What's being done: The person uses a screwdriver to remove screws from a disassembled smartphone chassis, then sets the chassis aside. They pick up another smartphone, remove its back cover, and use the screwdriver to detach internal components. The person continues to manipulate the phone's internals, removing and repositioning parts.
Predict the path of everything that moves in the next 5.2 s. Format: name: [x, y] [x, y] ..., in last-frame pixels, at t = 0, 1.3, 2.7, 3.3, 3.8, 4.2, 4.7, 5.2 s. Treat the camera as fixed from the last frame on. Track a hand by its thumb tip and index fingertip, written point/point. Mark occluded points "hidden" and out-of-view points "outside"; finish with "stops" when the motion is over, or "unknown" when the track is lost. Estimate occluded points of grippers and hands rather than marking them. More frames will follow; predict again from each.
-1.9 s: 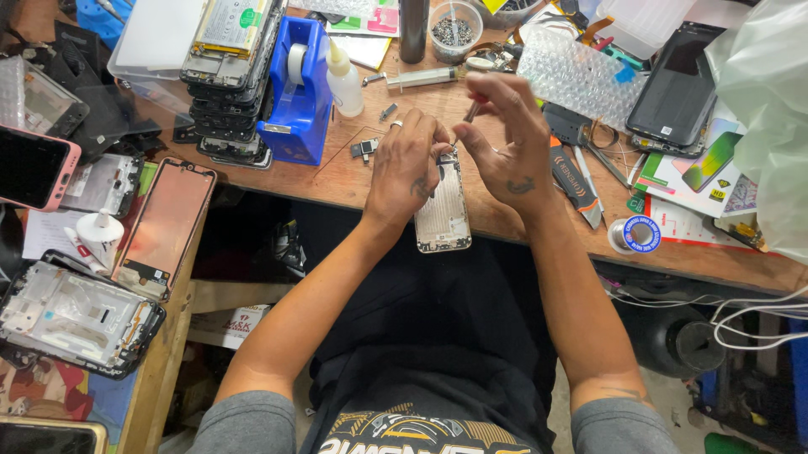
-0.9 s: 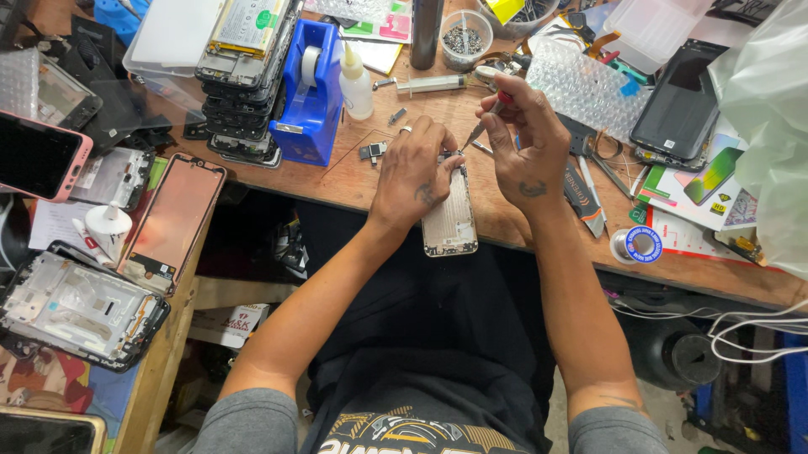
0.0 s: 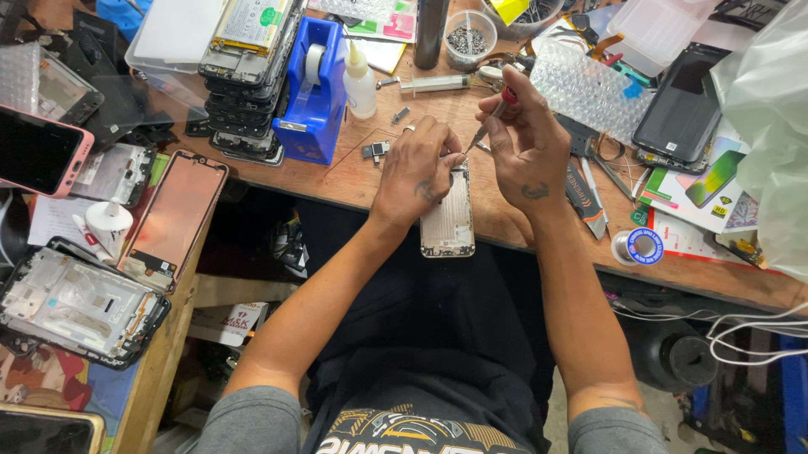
red-capped precision screwdriver: [492, 116] [492, 122] [498, 116] [488, 122] [492, 122] [518, 110] [516, 110] [499, 108]
left hand: [459, 158]/[453, 151] [464, 158]/[455, 151] [464, 170]/[455, 157] [461, 157]/[452, 151] [458, 153]/[452, 149] [453, 144]/[448, 143] [446, 131]/[445, 125] [460, 156]/[455, 149]
right hand: [484, 120]/[506, 71] [475, 129]/[500, 80] [486, 126]/[514, 68] [474, 133]/[498, 82] [474, 131]/[501, 87] [504, 116]/[555, 70] [502, 114]/[520, 80] [490, 116]/[495, 101]

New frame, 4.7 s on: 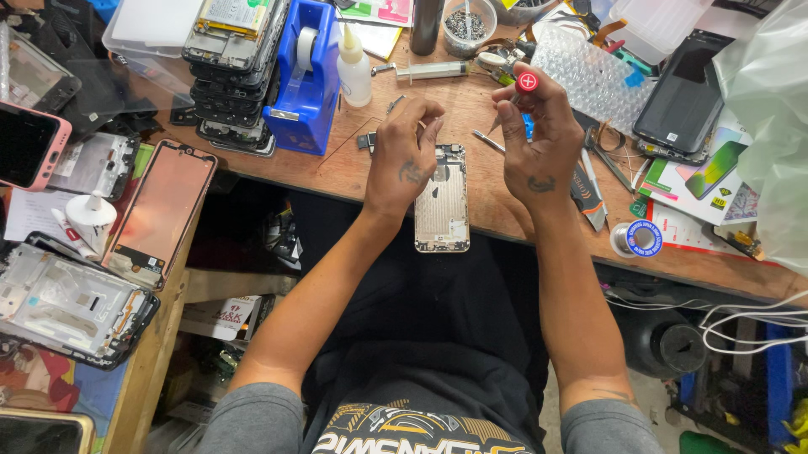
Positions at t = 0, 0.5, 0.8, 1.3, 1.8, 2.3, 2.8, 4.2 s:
red-capped precision screwdriver: [514, 98] [496, 96] [491, 97] [488, 99] [491, 95] [490, 96] [482, 100] [439, 95]
tiny metal phone component: hidden hidden hidden hidden hidden [444, 131] [414, 120] [414, 118]
left hand: [440, 120]/[439, 114] [455, 147]/[449, 139] [452, 144]/[447, 141] [449, 135]/[443, 137] [439, 147]/[442, 135] [441, 130]/[437, 128] [413, 118]/[407, 110] [407, 111]/[399, 101]
right hand: [499, 102]/[517, 68] [487, 105]/[492, 89] [482, 107]/[489, 90] [480, 108]/[484, 91] [484, 107]/[491, 89] [484, 106]/[490, 89] [479, 109]/[481, 96] [431, 102]/[436, 99]

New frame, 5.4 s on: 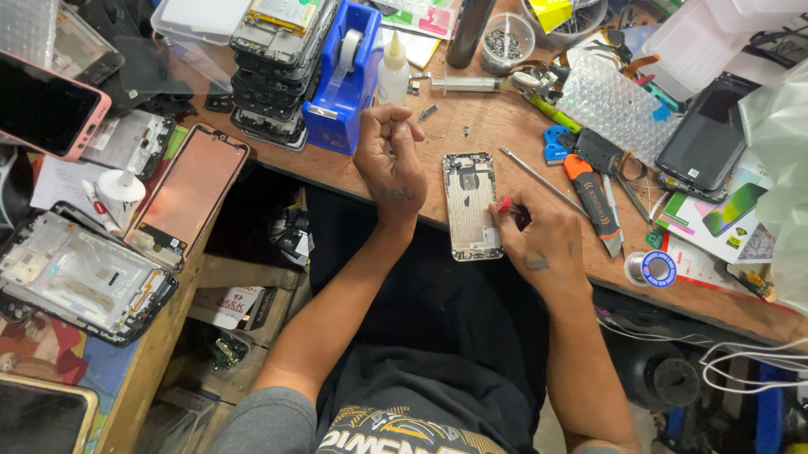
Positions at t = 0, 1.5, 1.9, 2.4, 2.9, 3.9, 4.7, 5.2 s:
red-capped precision screwdriver: [506, 206] [529, 197] [552, 170] [548, 165] stops
gold smartphone chassis: [472, 207] [495, 191] [493, 190] [493, 190] [487, 184] [498, 167] [340, 151] [7, 282]
left hand: [400, 121]/[407, 114] [450, 150]/[470, 118] [418, 134]/[434, 113] [412, 135]/[427, 122] [411, 137]/[426, 123] [397, 156]/[415, 147] [407, 190]/[413, 181] [423, 189]/[424, 178]
right hand: [495, 206]/[509, 208] [531, 200]/[533, 188] [546, 189]/[561, 157] [492, 214]/[532, 176] [479, 223]/[527, 165] [508, 204]/[526, 166] [353, 219]/[364, 144] [25, 340]/[2, 254]

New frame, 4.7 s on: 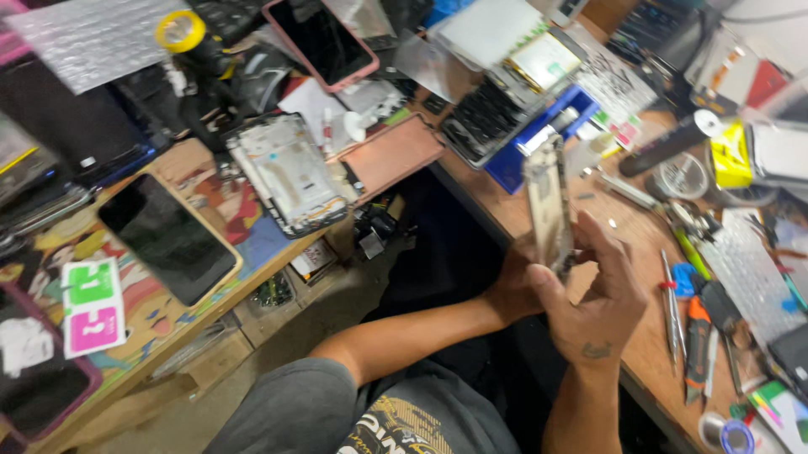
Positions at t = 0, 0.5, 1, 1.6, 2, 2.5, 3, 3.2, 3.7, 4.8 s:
red-capped precision screwdriver: [673, 315] [673, 315] [673, 315] [673, 315] [673, 315] [673, 315] [673, 315] [673, 315] hidden [728, 292]
gold smartphone chassis: [549, 208] [292, 162] [299, 182] stops
dark smartphone with exposed white and yellow battery: [538, 66] [538, 66] [538, 66] [564, 86] [553, 70] [675, 234] [642, 277] [634, 276] [634, 268] [613, 279]
left hand: [563, 265]/[574, 261] [565, 271]/[575, 264] [567, 278]/[582, 264] [566, 122]/[548, 71] [564, 101]/[538, 53] [641, 279]/[640, 213] [618, 304]/[616, 256] [612, 306]/[614, 258] [628, 295]/[631, 242] [638, 303]/[647, 282]
right hand: [535, 262]/[583, 214] [286, 206]/[320, 147] [434, 255]/[469, 210] [665, 324]/[678, 317] [652, 317]/[658, 309] [654, 313]/[657, 304] [668, 315]/[689, 298] [663, 310]/[683, 294] [691, 322]/[702, 304] [726, 290]/[797, 290]

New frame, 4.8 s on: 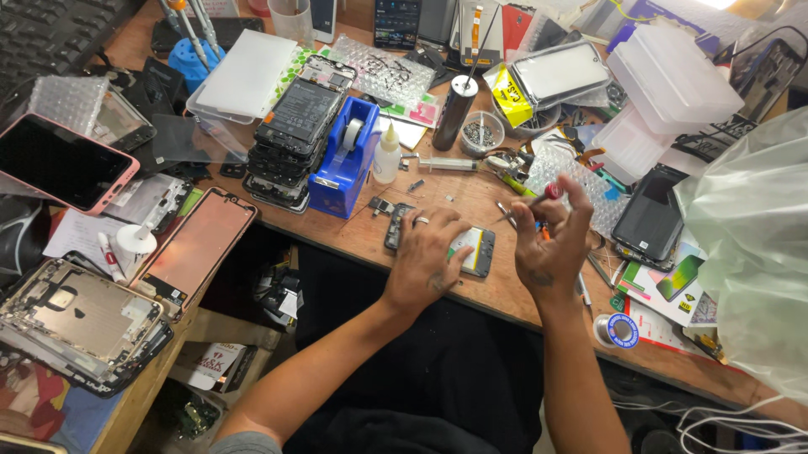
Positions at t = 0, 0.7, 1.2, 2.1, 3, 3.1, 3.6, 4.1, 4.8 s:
red-capped precision screwdriver: [533, 202] [518, 204] [508, 200] [495, 200] [501, 199] [498, 200] [494, 205] [494, 206] [500, 202]
left hand: [469, 249]/[470, 227] [457, 225]/[467, 205] stops
right hand: [519, 205]/[559, 181] [508, 207]/[547, 177] [491, 204]/[522, 176] [479, 207]/[508, 170] [489, 206]/[513, 169] [484, 207]/[509, 171] [481, 212]/[506, 178] [478, 213]/[507, 179] [493, 207]/[518, 173]

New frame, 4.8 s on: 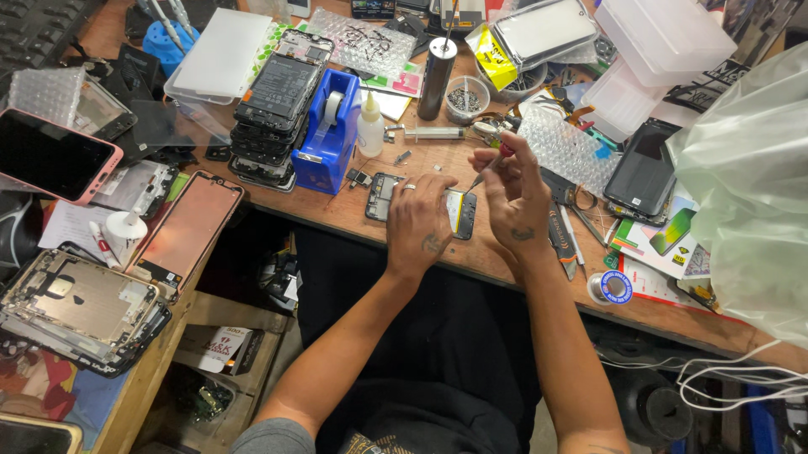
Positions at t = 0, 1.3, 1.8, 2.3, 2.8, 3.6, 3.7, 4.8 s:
red-capped precision screwdriver: [489, 168] [498, 160] [507, 158] [535, 150] [532, 151] [503, 165] [502, 166] [492, 173]
left hand: [445, 193]/[454, 179] [444, 193]/[452, 181] [471, 194]/[458, 178] [467, 125]/[462, 128] [469, 93]/[472, 84] [475, 174]/[477, 170] [477, 174]/[479, 171] [470, 172]/[473, 167]
right hand: [482, 173]/[504, 136] [486, 170]/[519, 126] [495, 169]/[537, 126] [519, 160]/[571, 121] [519, 160]/[567, 121] [491, 174]/[520, 134] [491, 172]/[519, 134] [490, 174]/[505, 140]

